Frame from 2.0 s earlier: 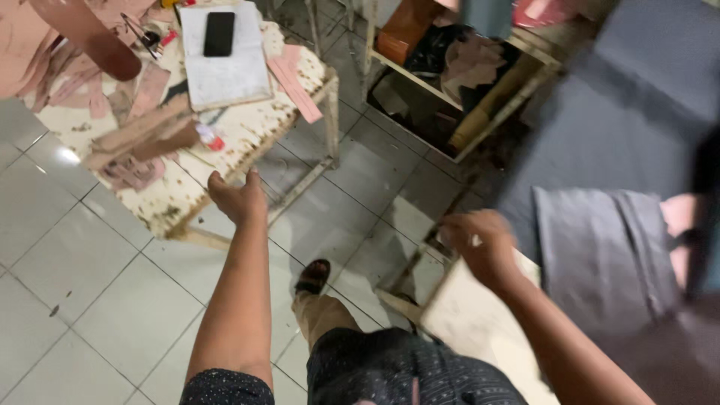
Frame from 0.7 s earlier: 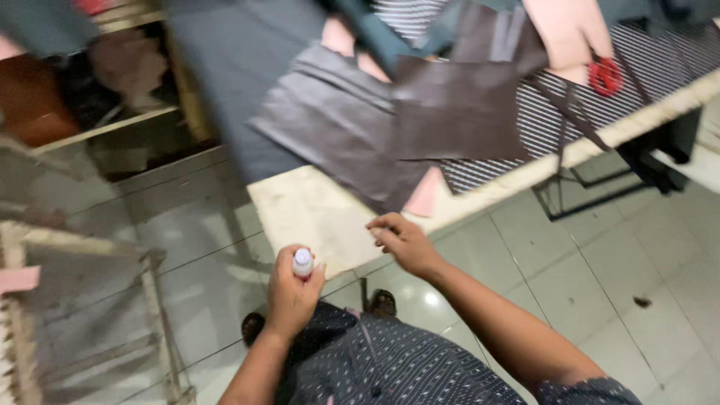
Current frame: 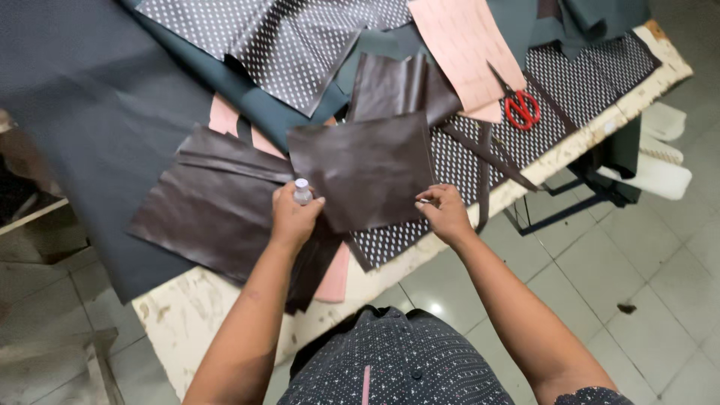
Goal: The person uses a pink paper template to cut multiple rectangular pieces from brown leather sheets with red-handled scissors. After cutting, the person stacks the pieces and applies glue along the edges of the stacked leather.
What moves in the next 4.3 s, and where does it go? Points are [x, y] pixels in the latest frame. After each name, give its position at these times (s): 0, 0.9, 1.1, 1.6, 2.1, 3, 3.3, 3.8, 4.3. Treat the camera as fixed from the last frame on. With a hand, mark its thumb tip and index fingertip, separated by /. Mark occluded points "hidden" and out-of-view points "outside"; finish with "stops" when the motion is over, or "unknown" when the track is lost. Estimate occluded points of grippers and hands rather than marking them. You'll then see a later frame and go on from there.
small bottle with white cap and red label: [302, 194] [164, 214] [169, 212] [177, 262] [181, 334] [243, 273] [283, 243] [296, 234] [289, 229]
small white applicator wad: [424, 201] [352, 256] [357, 256] [322, 226] [234, 284] [340, 213] [343, 206] [323, 225] [319, 241]
rectangular brown leather piece: [363, 171] [254, 217] [255, 221] [238, 241] [184, 281] [249, 255] [247, 263] stops
stack of brown leather pieces: [225, 214] [258, 212] [259, 214] [244, 230] [192, 285] [246, 244] [244, 251] stops
left hand: [327, 191]/[310, 178] [168, 222]/[158, 210] [185, 221]/[165, 203] [191, 271]/[171, 265] [200, 320]/[181, 324] [264, 265]/[239, 262] [304, 240]/[283, 231] [307, 242]/[292, 220] [285, 241]/[290, 211]
right hand: [408, 195]/[411, 189] [348, 259]/[347, 261] [351, 254]/[349, 255] [313, 227]/[314, 224] [237, 299]/[224, 296] [336, 214]/[332, 213] [343, 207]/[337, 201] [325, 227]/[321, 222] [317, 233]/[308, 231]

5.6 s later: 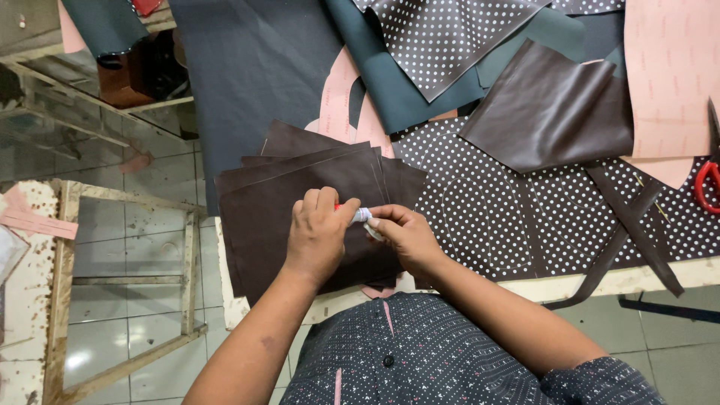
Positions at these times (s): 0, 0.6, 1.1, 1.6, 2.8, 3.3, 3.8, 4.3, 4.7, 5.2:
small bottle with white cap and red label: [352, 213] [353, 193] [358, 196] [360, 198] [359, 197] [358, 196] [359, 195] [360, 195] [359, 193] [374, 202]
small white applicator wad: [374, 231] [378, 166] [386, 181] [387, 197] [374, 175] [378, 151] [388, 185] [379, 154] [394, 141] [396, 207]
left hand: [340, 219]/[356, 204] [373, 200]/[356, 163] [378, 203]/[355, 167] [377, 203]/[356, 168] [378, 200]/[355, 174] [376, 199]/[354, 172] [376, 199]/[354, 172] [374, 199]/[355, 175] [368, 198]/[350, 170] [367, 212]/[372, 186]
right hand: [372, 219]/[366, 213] [375, 173]/[372, 166] [390, 195]/[386, 186] [392, 207]/[386, 198] [381, 172]/[373, 167] [380, 154]/[374, 152] [398, 198]/[390, 192] [381, 159]/[374, 155] [393, 140]/[393, 137] [398, 207]/[393, 204]

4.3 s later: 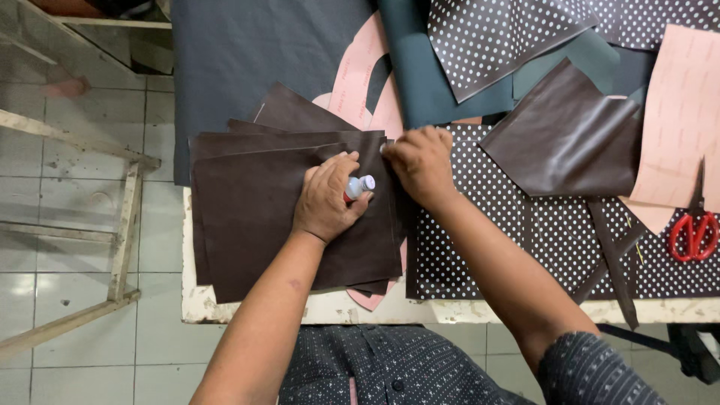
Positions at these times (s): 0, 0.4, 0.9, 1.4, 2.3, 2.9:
small bottle with white cap and red label: [356, 188] [354, 186] [372, 199] [370, 216] [361, 235] [361, 234]
small white applicator wad: [385, 147] [406, 137] [390, 207] [385, 227] [385, 220] [390, 228]
left hand: [369, 194]/[355, 166] [362, 192]/[351, 160] [362, 208]/[374, 183] [362, 224]/[375, 206] [370, 232]/[351, 214] [368, 236]/[354, 214]
right hand: [385, 153]/[379, 148] [404, 137]/[405, 134] [393, 207]/[387, 202] [386, 217]/[377, 214] [396, 233]/[384, 221] [402, 241]/[394, 233]

